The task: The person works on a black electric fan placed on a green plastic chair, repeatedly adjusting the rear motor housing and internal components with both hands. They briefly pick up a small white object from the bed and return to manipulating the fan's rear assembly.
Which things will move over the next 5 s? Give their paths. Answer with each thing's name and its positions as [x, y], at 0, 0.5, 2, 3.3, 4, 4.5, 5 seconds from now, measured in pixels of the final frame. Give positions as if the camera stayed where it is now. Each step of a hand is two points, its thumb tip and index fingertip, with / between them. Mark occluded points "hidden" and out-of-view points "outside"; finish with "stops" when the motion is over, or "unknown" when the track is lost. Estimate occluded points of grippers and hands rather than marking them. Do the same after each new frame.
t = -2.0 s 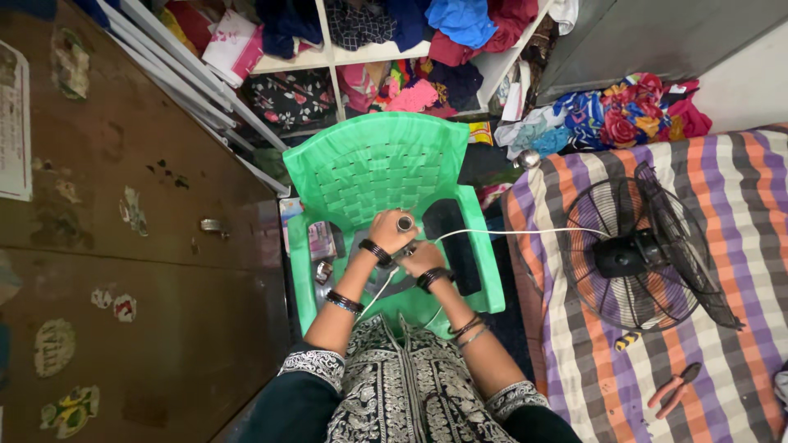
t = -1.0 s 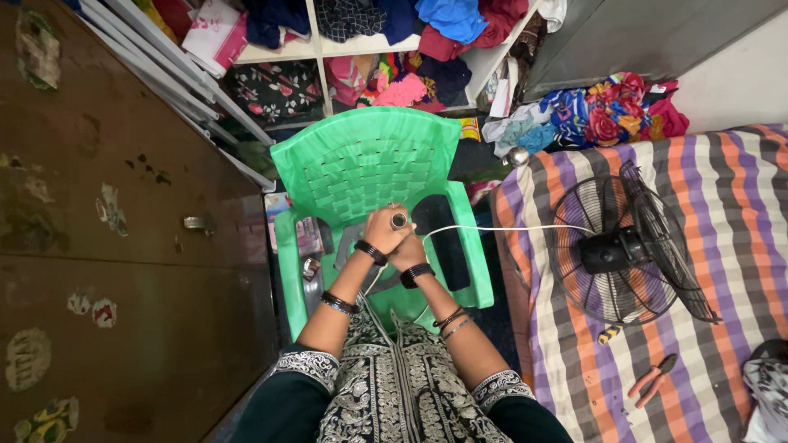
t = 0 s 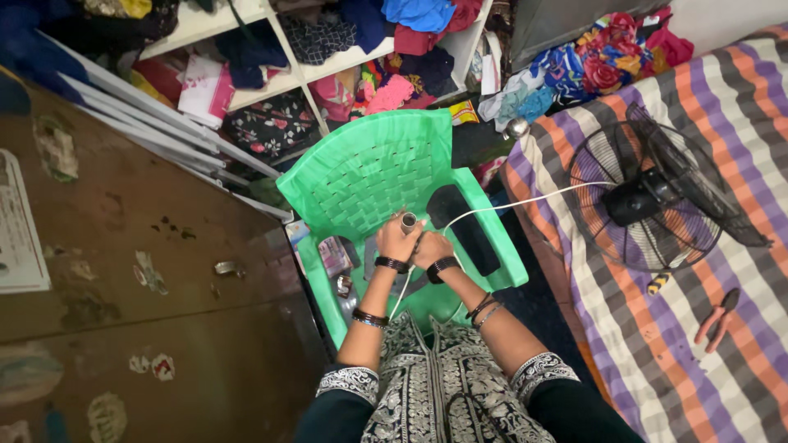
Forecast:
black fan head with motor, blades and rear guard: [656, 191] [656, 191] [656, 191] [695, 216] [721, 194] [671, 185] [626, 180]
left hand: [424, 222]/[412, 223] [423, 242]/[399, 229] [667, 256]/[656, 240] [694, 204]/[691, 206] [755, 197]/[754, 187] [722, 206]/[729, 186] [699, 228]/[693, 195]
right hand: [409, 250]/[420, 251] [414, 263]/[417, 256] [710, 293]/[724, 298] [702, 214]/[677, 212] [687, 214]/[669, 211] [616, 213]/[614, 207] [578, 213]/[570, 210]

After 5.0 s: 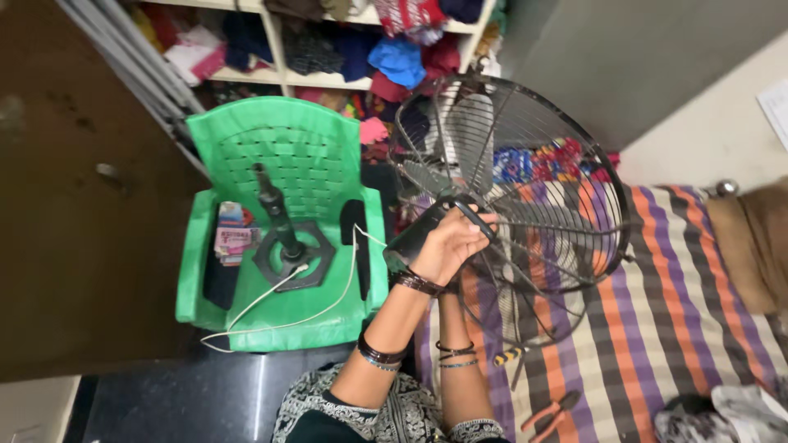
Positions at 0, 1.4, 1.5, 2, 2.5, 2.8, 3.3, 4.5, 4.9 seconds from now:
black fan head with motor, blades and rear guard: [465, 207] [300, 135] [291, 121] [307, 105] [334, 105] [332, 101] [329, 105] [315, 108] [266, 93]
left hand: [470, 230]/[478, 207] [199, 148]/[205, 133] [206, 171]/[176, 144] [276, 183]/[208, 136] [281, 157]/[226, 104] [282, 153]/[229, 103] [285, 156]/[231, 109] [267, 155]/[216, 107] [272, 158]/[223, 110]
right hand: [434, 235]/[429, 232] [321, 162]/[323, 151] [317, 157]/[328, 143] [318, 144]/[319, 128] [339, 157]/[348, 140] [338, 164]/[339, 143] [331, 159]/[332, 138] [328, 158]/[327, 147] [333, 155]/[330, 163]

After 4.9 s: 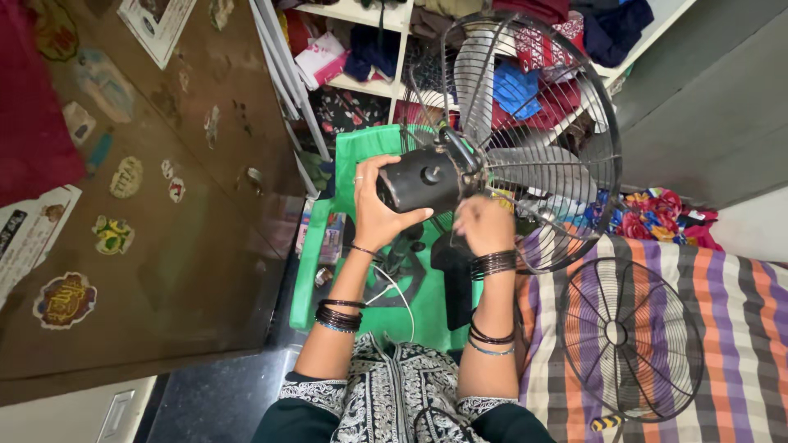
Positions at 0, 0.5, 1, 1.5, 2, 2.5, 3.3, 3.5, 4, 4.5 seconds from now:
black fan head with motor, blades and rear guard: [469, 166] [484, 185] [487, 186] [479, 184] [468, 196] [466, 201] [462, 193] [428, 209] stops
left hand: [428, 210]/[395, 161] [423, 227]/[397, 170] [423, 227]/[379, 167] [416, 213]/[390, 149] [408, 211]/[393, 147] [399, 216]/[390, 147] [391, 202]/[366, 140] [374, 199]/[341, 158] [421, 326]/[408, 286] [477, 419]/[481, 394]
right hand: [466, 205]/[460, 212] [456, 164]/[464, 144] [454, 166]/[463, 146] [463, 168]/[473, 146] [465, 174]/[495, 148] [457, 186]/[473, 163] [509, 266]/[560, 265] [506, 286]/[583, 295] [444, 313]/[484, 295] [470, 407]/[494, 380]

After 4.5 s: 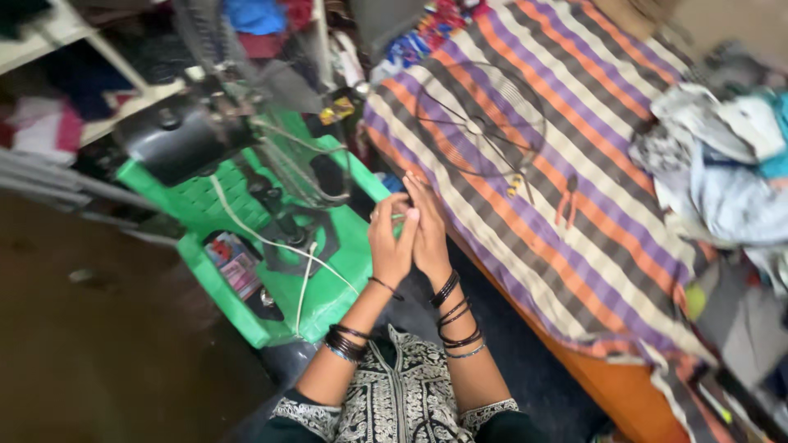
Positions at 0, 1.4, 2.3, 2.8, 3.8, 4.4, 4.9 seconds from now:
small whitish screw: hidden hidden [587, 249] [587, 243] [592, 213] [531, 202] [401, 192]
left hand: [419, 215]/[410, 200] [575, 233]/[586, 219] [599, 224]/[607, 212] [596, 218]/[610, 207] [581, 220]/[587, 208] [536, 204]/[532, 197] [403, 192]/[400, 191]
right hand: [408, 212]/[406, 180] [580, 248]/[584, 236] [589, 250]/[597, 243] [589, 249]/[591, 238] [597, 214]/[590, 207] [532, 204]/[529, 203] [413, 195]/[406, 193]

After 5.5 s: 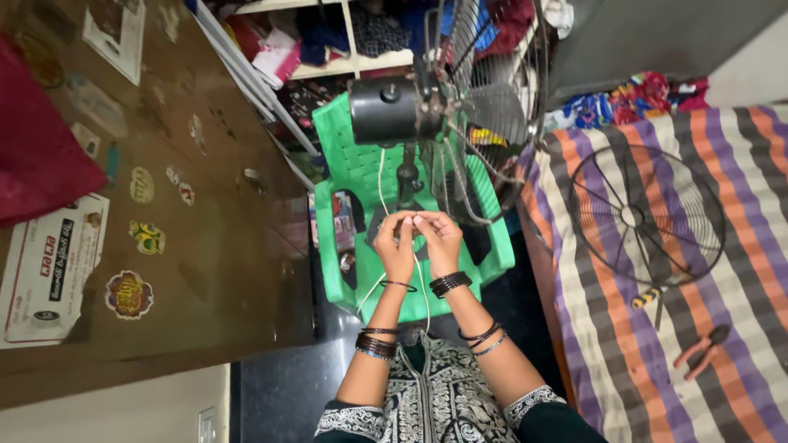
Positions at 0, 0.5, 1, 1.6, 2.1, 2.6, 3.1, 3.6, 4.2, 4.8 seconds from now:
black fan head with motor, blades and rear guard: [438, 108] [463, 101] [459, 99] [460, 98] [458, 101] [457, 99] stops
small whitish screw: [415, 215] [436, 176] [463, 161] [446, 150] [444, 149] [444, 149] [445, 146] hidden hidden hidden
left hand: [408, 219]/[409, 214] [445, 109]/[420, 63] [460, 117]/[419, 73] [462, 116]/[421, 73] [461, 117]/[420, 74] [459, 117]/[418, 72] stops
right hand: [419, 220]/[420, 215] [440, 176]/[439, 172] [466, 161]/[469, 157] [447, 153]/[450, 147] [442, 150]/[445, 146] [443, 151]/[446, 148] [441, 147]/[446, 143] [443, 146]/[447, 142] [441, 146]/[447, 138] [439, 146]/[434, 154]

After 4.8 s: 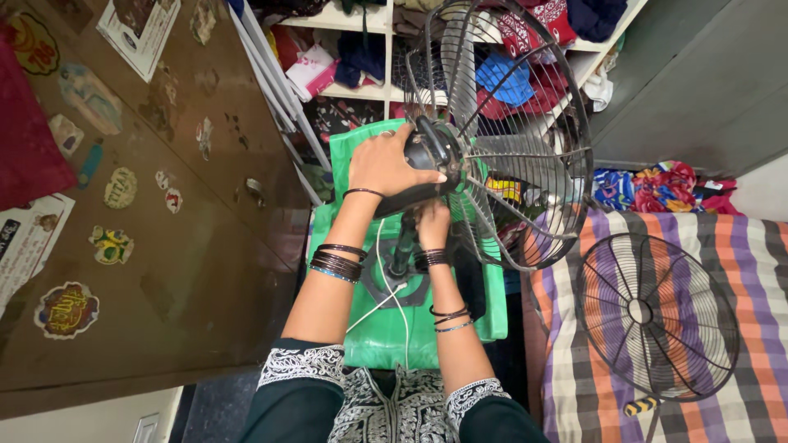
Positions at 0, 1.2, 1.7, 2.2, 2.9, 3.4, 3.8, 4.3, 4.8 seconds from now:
right hand: [428, 200]/[420, 207] [424, 200]/[428, 200] [424, 200]/[431, 196] [423, 203]/[438, 195] [422, 203]/[435, 195] [425, 201]/[435, 188] [426, 200]/[433, 195] [427, 200]/[441, 189] [431, 201]/[426, 202]

